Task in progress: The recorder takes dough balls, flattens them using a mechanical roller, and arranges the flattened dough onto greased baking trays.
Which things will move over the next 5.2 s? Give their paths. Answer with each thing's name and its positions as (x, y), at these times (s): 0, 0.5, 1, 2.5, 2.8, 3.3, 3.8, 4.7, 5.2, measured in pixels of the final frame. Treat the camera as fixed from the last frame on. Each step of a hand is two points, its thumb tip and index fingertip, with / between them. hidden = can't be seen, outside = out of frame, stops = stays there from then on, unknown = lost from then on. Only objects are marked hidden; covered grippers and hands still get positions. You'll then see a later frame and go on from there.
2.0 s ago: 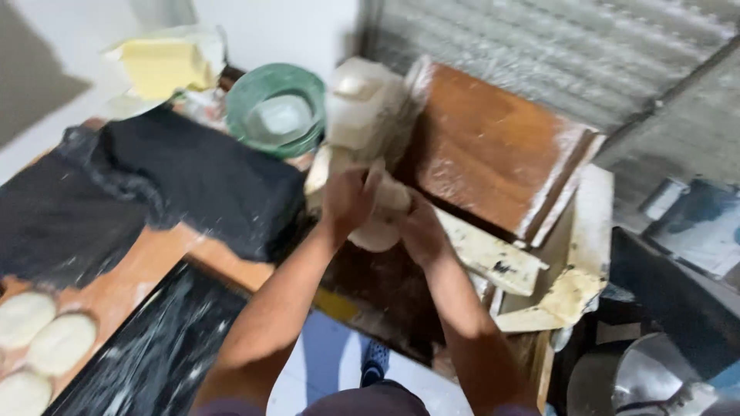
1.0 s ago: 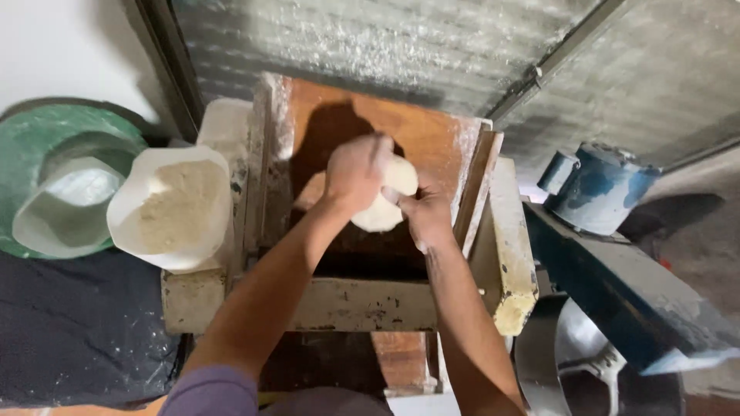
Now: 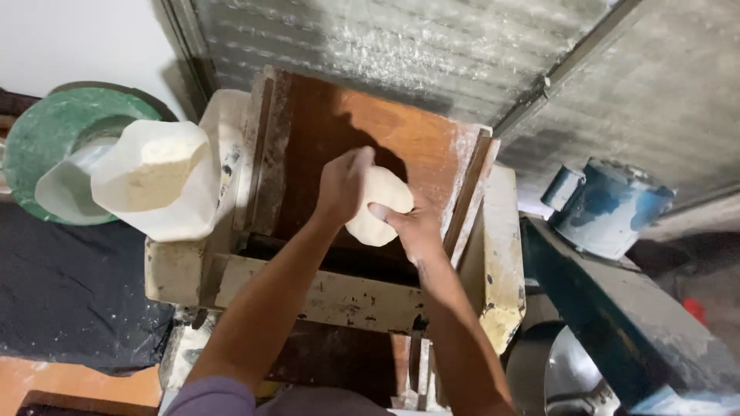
round piece of pale dough: (379, 207) (375, 209) (367, 205) (332, 272) (315, 345) (350, 228) (324, 231) (322, 370) (349, 190)
left hand: (373, 157)/(372, 177) (353, 158)/(361, 179) (343, 158)/(358, 179) (280, 300)/(308, 285) (268, 329)/(295, 321) (271, 331)/(290, 314) (276, 311)/(301, 303) (247, 403)/(300, 358) (290, 330)/(315, 337)
right hand: (369, 214)/(377, 187) (368, 211)/(386, 186) (364, 208)/(372, 188) (348, 341)/(347, 314) (341, 331)/(339, 318) (364, 203)/(365, 190) (352, 240)/(349, 225) (363, 381)/(350, 345) (364, 167)/(360, 143)

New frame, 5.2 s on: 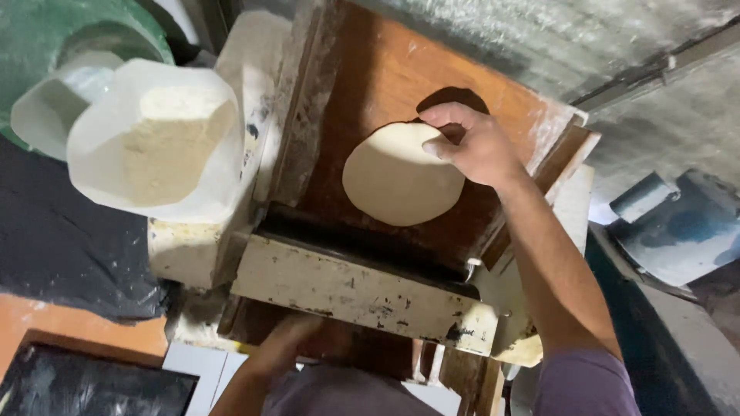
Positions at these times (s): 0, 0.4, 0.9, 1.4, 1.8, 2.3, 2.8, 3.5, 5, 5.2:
round piece of pale dough: (402, 173) (379, 218) (334, 327) outside outside outside outside outside outside outside
left hand: (313, 319)/(338, 327) (331, 264)/(354, 259) (295, 322)/(320, 310) outside outside outside outside outside outside outside
right hand: (427, 147)/(427, 115) (388, 369)/(371, 345) (385, 308)/(366, 299) outside outside outside outside outside outside outside

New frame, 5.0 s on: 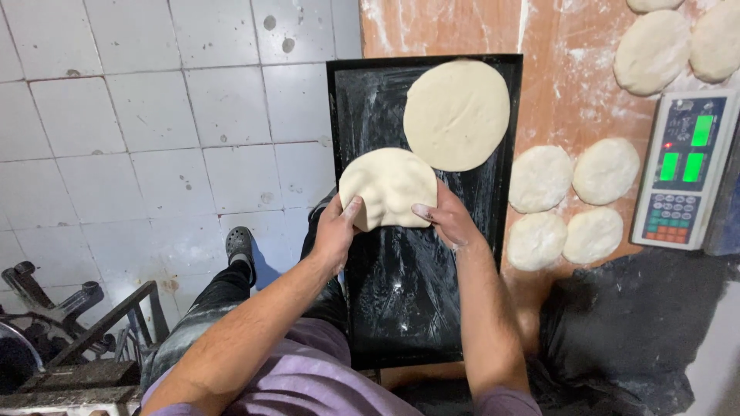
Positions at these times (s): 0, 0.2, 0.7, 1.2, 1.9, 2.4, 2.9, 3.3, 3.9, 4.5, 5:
left hand: (358, 196)/(362, 186) (358, 198)/(361, 188) (363, 202)/(357, 187) (372, 223)/(343, 184) (375, 231)/(341, 183) (353, 251)/(351, 229) (376, 240)/(377, 232) (337, 215)/(343, 209) (395, 214)/(429, 216) (419, 188)/(429, 180) (424, 162)/(423, 163)
right hand: (415, 206)/(412, 168) (411, 205)/(409, 171) (407, 200)/(413, 169) (410, 206)/(427, 177) (410, 225)/(441, 187) (411, 233)/(444, 206) (394, 238)/(401, 233) (381, 237)/(387, 236) (386, 230)/(408, 238) (379, 233)/(396, 242) (402, 214)/(414, 222)

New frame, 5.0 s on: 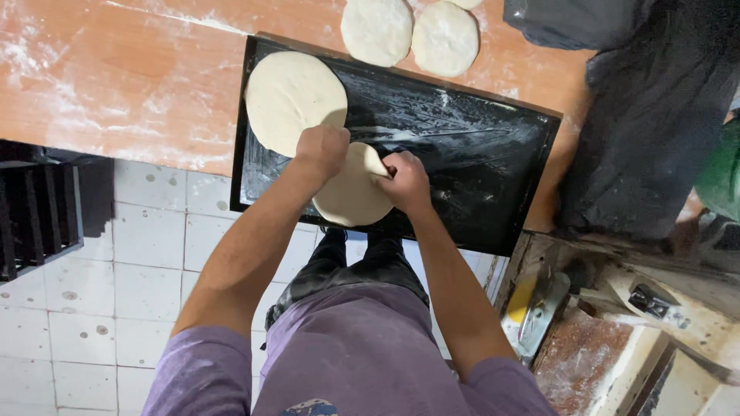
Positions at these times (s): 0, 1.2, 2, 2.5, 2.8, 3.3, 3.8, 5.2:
round piece of pale dough: (377, 29) (377, 29) (381, 33) (389, 41) (462, 213) outside outside outside
left hand: (337, 148)/(339, 146) (375, 206)/(395, 181) (354, 201)/(354, 185) (358, 179)/(359, 172) (454, 182)/(454, 186) outside/(732, 404) outside outside
right hand: (376, 180)/(388, 170) (396, 205)/(406, 192) (409, 35)/(418, 7) (394, 50)/(396, 18) (467, 237)/(479, 204) outside outside outside

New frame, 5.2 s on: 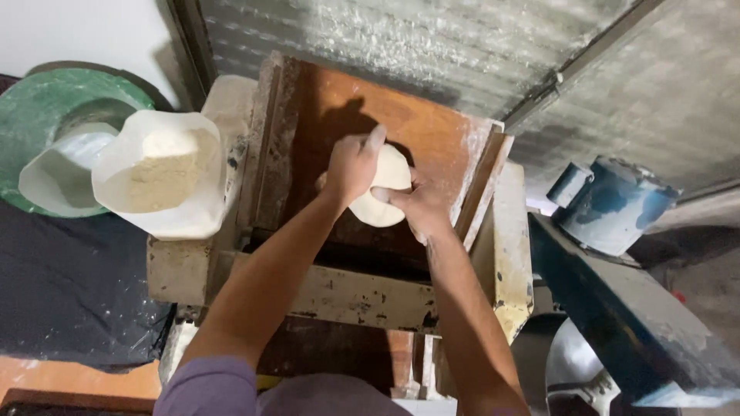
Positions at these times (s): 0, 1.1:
left hand: (376, 127)/(377, 148) (367, 142)/(380, 161)
right hand: (378, 190)/(387, 168) (390, 184)/(400, 159)

